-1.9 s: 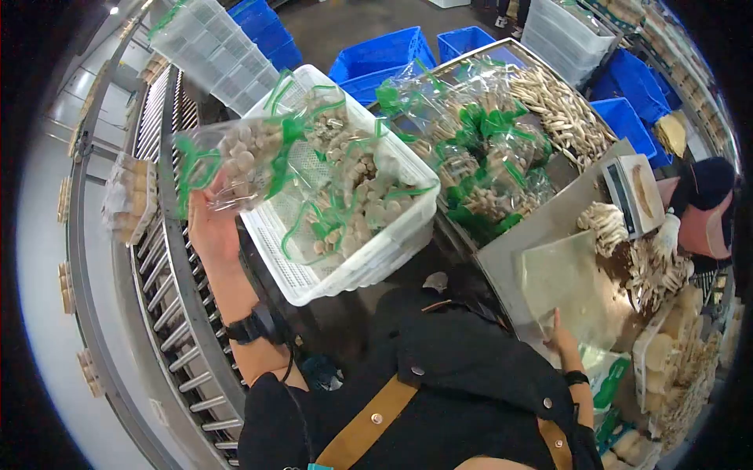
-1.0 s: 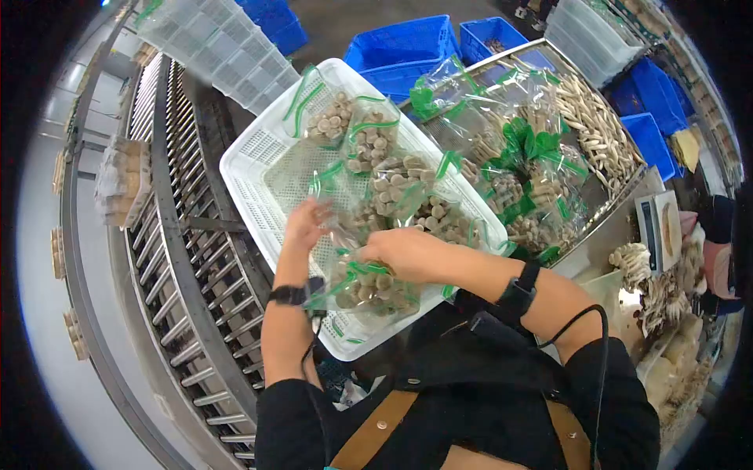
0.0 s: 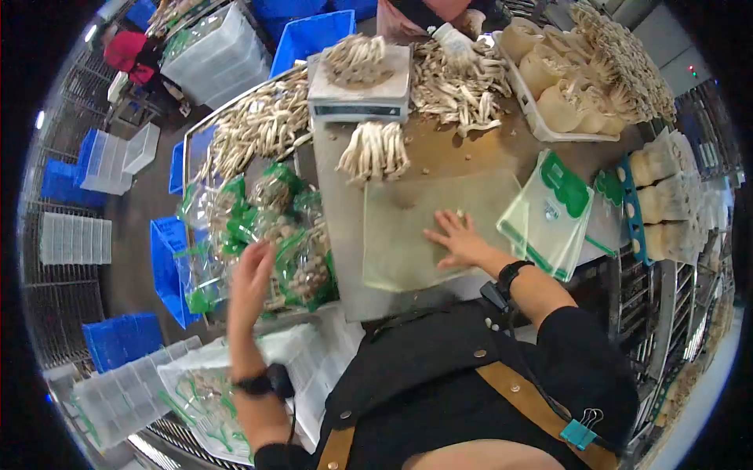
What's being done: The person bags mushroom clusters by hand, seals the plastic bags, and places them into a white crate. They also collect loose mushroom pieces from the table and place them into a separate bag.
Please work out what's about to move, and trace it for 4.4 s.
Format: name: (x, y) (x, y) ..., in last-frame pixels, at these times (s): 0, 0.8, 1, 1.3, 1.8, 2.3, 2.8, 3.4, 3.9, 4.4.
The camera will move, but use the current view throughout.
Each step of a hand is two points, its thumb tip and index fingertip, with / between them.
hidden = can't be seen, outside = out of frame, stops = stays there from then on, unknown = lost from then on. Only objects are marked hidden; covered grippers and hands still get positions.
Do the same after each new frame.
translucent plastic wrapping sheet: (433, 229) (443, 218) (438, 228) (453, 225) (441, 242) (421, 256) (459, 288) (500, 279) (497, 274) (504, 278)
mushroom cluster: (374, 150) (435, 206) (432, 206) (422, 195) (424, 199) (412, 209) (453, 243) (497, 255) (492, 252) (506, 258)
left hand: (267, 256)/(267, 243) (413, 192)/(394, 196) (361, 217)/(340, 221) (447, 203)/(435, 181) (452, 215)/(434, 182) (400, 214)/(394, 197) (447, 240)/(442, 225) (499, 270)/(480, 241) (493, 265)/(473, 239) (504, 274)/(489, 242)
right hand: (446, 259)/(433, 227) (436, 204)/(462, 176) (434, 203)/(458, 175) (441, 182)/(429, 181) (448, 219)/(443, 213) (520, 253)/(522, 248) (514, 249)/(514, 251) (524, 241)/(524, 231) (531, 239)/(531, 240) (535, 241)/(536, 241)

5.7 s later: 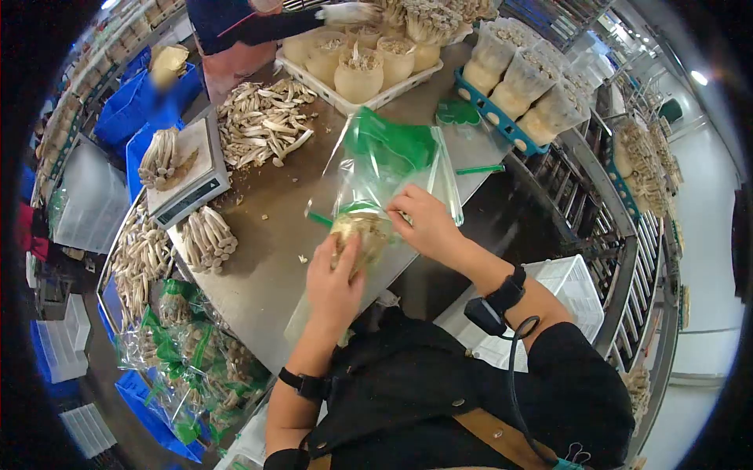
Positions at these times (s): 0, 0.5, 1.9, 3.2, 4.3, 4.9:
translucent plastic wrapping sheet: (347, 276) (361, 313) (320, 325) (257, 307) (282, 267) (292, 264)
mushroom cluster: (356, 239) (347, 252) (291, 258) (261, 312) hidden hidden
clear bag with green trim: (376, 170) (442, 178) (297, 201) (260, 316) outside hidden
left hand: (361, 271)/(360, 235) (366, 262)/(328, 216) (272, 287)/(283, 272) (232, 316)/(229, 296) outside outside
right hand: (393, 214)/(393, 211) (352, 244)/(357, 237) (395, 200)/(402, 173) (278, 305)/(266, 288) (324, 282)/(296, 275) (311, 300)/(285, 268)

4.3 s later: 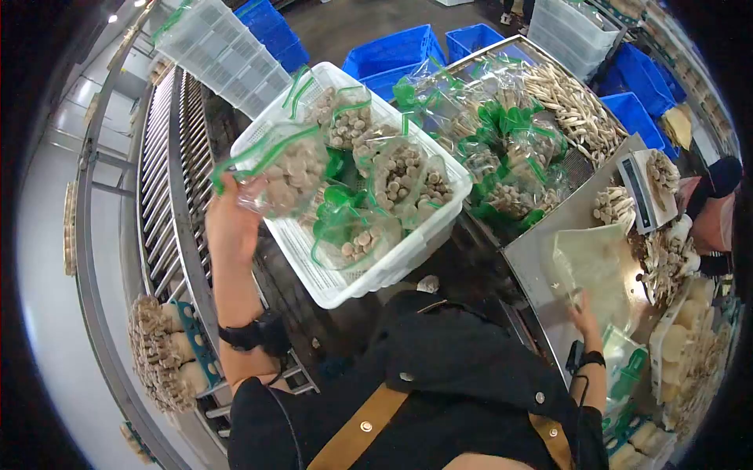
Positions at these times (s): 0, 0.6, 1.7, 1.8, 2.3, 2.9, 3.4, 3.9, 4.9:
translucent plastic wrapping sheet: (592, 276) (597, 289) (593, 289) (603, 286) (593, 288) (582, 283) (592, 329) (598, 360) (602, 329)
mushroom cluster: (613, 206) (613, 206) (611, 277) (607, 270) (611, 256) (604, 258) (611, 315) (602, 356) (626, 311)
clear bag with green trim: (609, 367) (609, 367) (609, 367) (609, 367) (609, 367) (611, 366) (611, 364) (614, 361) (624, 294)
left hand: (222, 174)/(240, 166) (452, 152)/(449, 129) (588, 232)/(578, 218) (603, 240)/(595, 239) (608, 276)/(616, 260) (604, 261)/(597, 247) (613, 313)/(616, 299) (600, 356)/(615, 339) (621, 289)/(620, 295)
right hand: (573, 309)/(582, 286) (569, 299)/(594, 281) (615, 279)/(627, 278) (612, 271)/(622, 270) (613, 300)/(612, 301) (595, 360)/(598, 361) (604, 364)/(601, 364) (611, 363)/(609, 364) (637, 340)/(636, 338)

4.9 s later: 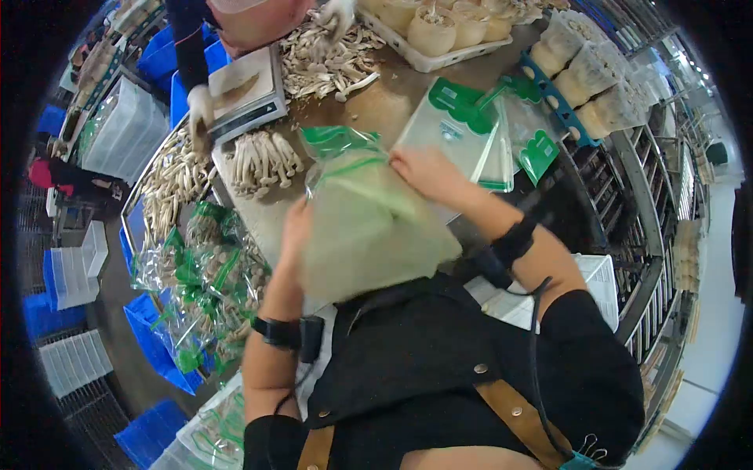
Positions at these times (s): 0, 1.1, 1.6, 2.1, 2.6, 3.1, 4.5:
translucent plastic wrapping sheet: (374, 233) (332, 156) (334, 193) hidden hidden hidden (341, 211)
clear bag with green trim: hidden hidden hidden outside (271, 448) (279, 434) (285, 433)
clear bag with green trim: (344, 159) (345, 243) outside outside outside outside (248, 458)
left hand: (323, 202)/(333, 195) (322, 227)/(316, 212) outside outside (256, 465)/(261, 461) (261, 460)/(267, 468) (284, 458)/(287, 460)
right hand: (397, 161)/(396, 156) (405, 128)/(368, 93) (382, 225)/(357, 226) outside outside outside (188, 373)/(181, 365)

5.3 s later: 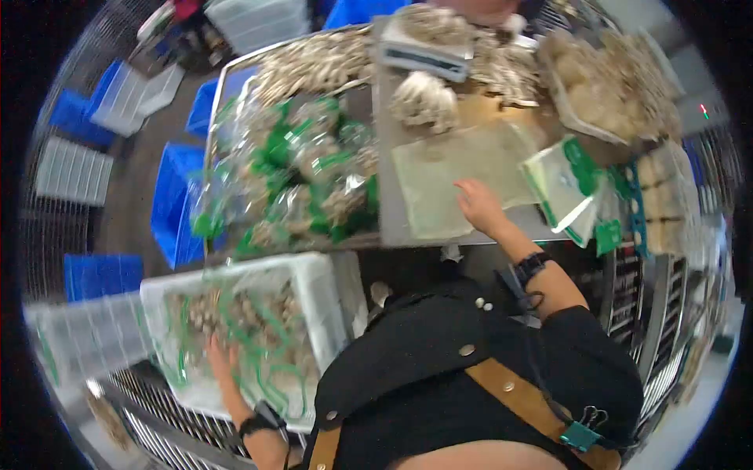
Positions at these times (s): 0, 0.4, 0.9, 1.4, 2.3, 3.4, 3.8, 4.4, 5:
translucent plastic wrapping sheet: (459, 179) (466, 180) (469, 174) (469, 174) (479, 177) (499, 197) (538, 216) (544, 215) (501, 184)
mushroom cluster: (425, 101) (425, 101) (431, 102) (469, 157) (465, 152) (509, 168) (552, 199) (557, 180) (513, 164)
clear bag with green trim: (560, 182) (560, 182) (560, 182) (560, 182) (560, 182) (563, 179) (569, 175) (582, 157) (510, 159)
left hand: (231, 349)/(214, 335) (360, 137)/(348, 125) (415, 81)/(419, 94) (454, 149)/(432, 152) (484, 155)/(469, 130) (508, 172)/(495, 147) (545, 208)/(550, 178) (553, 186)/(542, 153) (486, 149)/(485, 155)
right hand: (460, 199)/(458, 183) (474, 190)/(484, 165) (446, 91)/(450, 101) (469, 150)/(489, 136) (505, 153)/(505, 152) (552, 202)/(550, 200) (562, 191)/(561, 190) (576, 205)/(577, 192) (556, 167)/(555, 168)

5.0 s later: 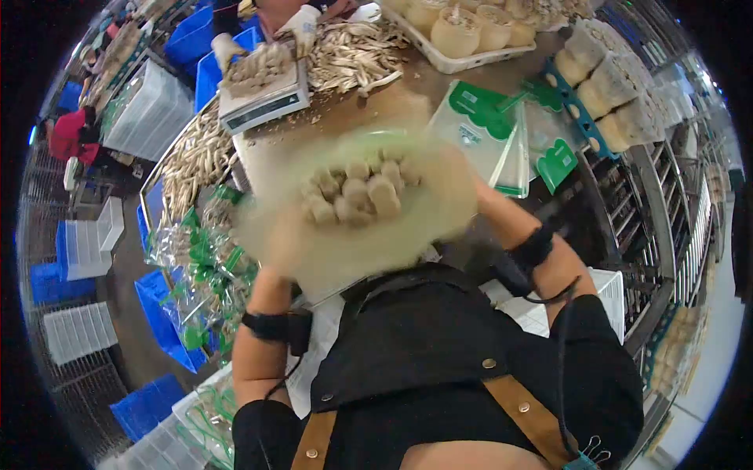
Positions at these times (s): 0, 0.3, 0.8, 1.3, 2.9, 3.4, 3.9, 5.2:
translucent plastic wrapping sheet: (359, 217) (327, 169) (328, 245) (347, 252) (359, 215) (357, 200) (357, 200) (361, 207)
mushroom cluster: (359, 190) (346, 217) (332, 247) hidden hidden hidden hidden hidden
clear bag with green trim: (365, 176) (364, 232) (337, 252) (361, 263) (285, 437) hidden hidden hidden
mushroom cluster: (259, 68) (259, 68) (259, 68) (259, 68) (259, 68) (259, 68) (295, 128) (359, 162)
left hand: (320, 197)/(326, 199) (295, 219)/(302, 207) (305, 247)/(293, 218) (366, 274)/(324, 238) (290, 462)/(292, 455) (224, 239)/(223, 236) (268, 154)/(282, 154) (309, 192)/(311, 197)
right hand: (413, 158)/(414, 159) (386, 180)/(387, 182) (347, 240)/(350, 218) (377, 254)/(373, 246) (361, 235)/(352, 203) (335, 151)/(337, 139) (312, 128)/(325, 125) (346, 159)/(365, 139)

